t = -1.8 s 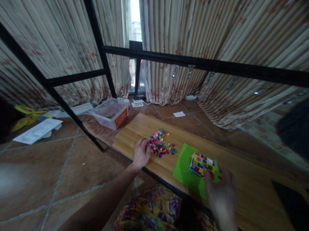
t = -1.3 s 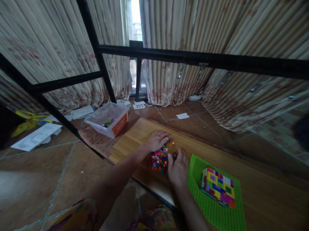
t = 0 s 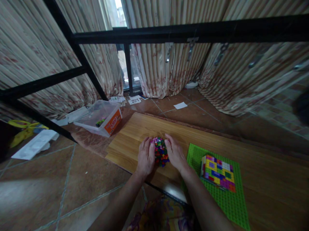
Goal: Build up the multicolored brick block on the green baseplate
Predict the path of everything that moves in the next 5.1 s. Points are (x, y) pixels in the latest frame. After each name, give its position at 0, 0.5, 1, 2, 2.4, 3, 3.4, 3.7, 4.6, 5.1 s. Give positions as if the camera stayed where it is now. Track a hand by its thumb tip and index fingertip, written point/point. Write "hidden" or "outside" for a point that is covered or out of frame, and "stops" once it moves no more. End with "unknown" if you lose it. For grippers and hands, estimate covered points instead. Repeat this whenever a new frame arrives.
small green brick: hidden hidden (169, 146) (183, 229) outside (251, 183) (238, 163) (228, 158) (210, 152) (207, 153)
left hand: (152, 145)/(154, 139) (151, 145)/(153, 139) (151, 144)/(153, 139) (150, 148)/(147, 141) (175, 180)/(175, 167) (212, 159)/(215, 151) (211, 161)/(214, 153) (207, 159)/(208, 148) (204, 158)/(206, 146) (202, 156)/(210, 153)
right hand: (166, 140)/(164, 135) (165, 146)/(164, 142) (168, 149)/(165, 146) outside/(178, 227) outside (256, 189)/(245, 179) (242, 166)/(233, 160) (233, 161)/(225, 155) (215, 155)/(209, 150) (211, 156)/(206, 153)

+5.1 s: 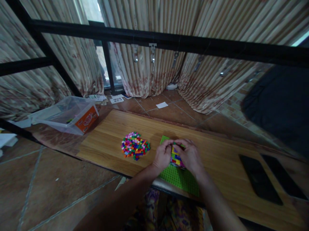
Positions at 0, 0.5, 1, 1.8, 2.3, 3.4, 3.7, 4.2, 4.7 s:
left hand: (170, 146)/(175, 143) (169, 148)/(176, 144) (167, 149)/(175, 144) (170, 156)/(169, 149) (152, 163)/(153, 151) (118, 132)/(119, 129) stops
right hand: (175, 145)/(173, 143) (173, 145)/(174, 145) (172, 147)/(172, 144) (184, 167)/(187, 159) (175, 165)/(180, 154) (141, 139)/(139, 140) (137, 140)/(134, 139) (137, 141)/(135, 141) (133, 140)/(132, 141)

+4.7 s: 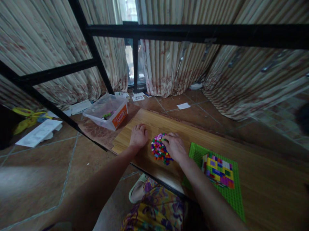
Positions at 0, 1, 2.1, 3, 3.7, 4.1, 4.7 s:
small green brick: (164, 140) (217, 186) (169, 158) (219, 155) (212, 152) (211, 153) hidden
left hand: (146, 130)/(147, 127) (220, 185)/(212, 183) (170, 157)/(167, 155) (201, 172)/(198, 164) (211, 164)/(218, 156) (210, 163)/(214, 154) (153, 145)/(155, 141)
right hand: (163, 141)/(161, 142) (213, 187)/(211, 183) (179, 152)/(175, 150) (223, 157)/(217, 154) (214, 156)/(209, 152) (211, 156)/(207, 153) (222, 167)/(218, 161)

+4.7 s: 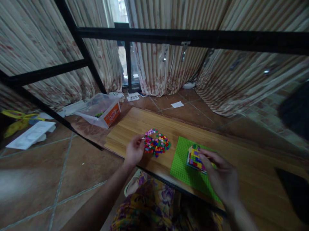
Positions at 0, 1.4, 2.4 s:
left hand: (142, 140)/(145, 136) (135, 130)/(137, 128) (135, 130)/(137, 129)
right hand: (200, 155)/(199, 151) (203, 146)/(199, 146) (198, 147)/(197, 145)

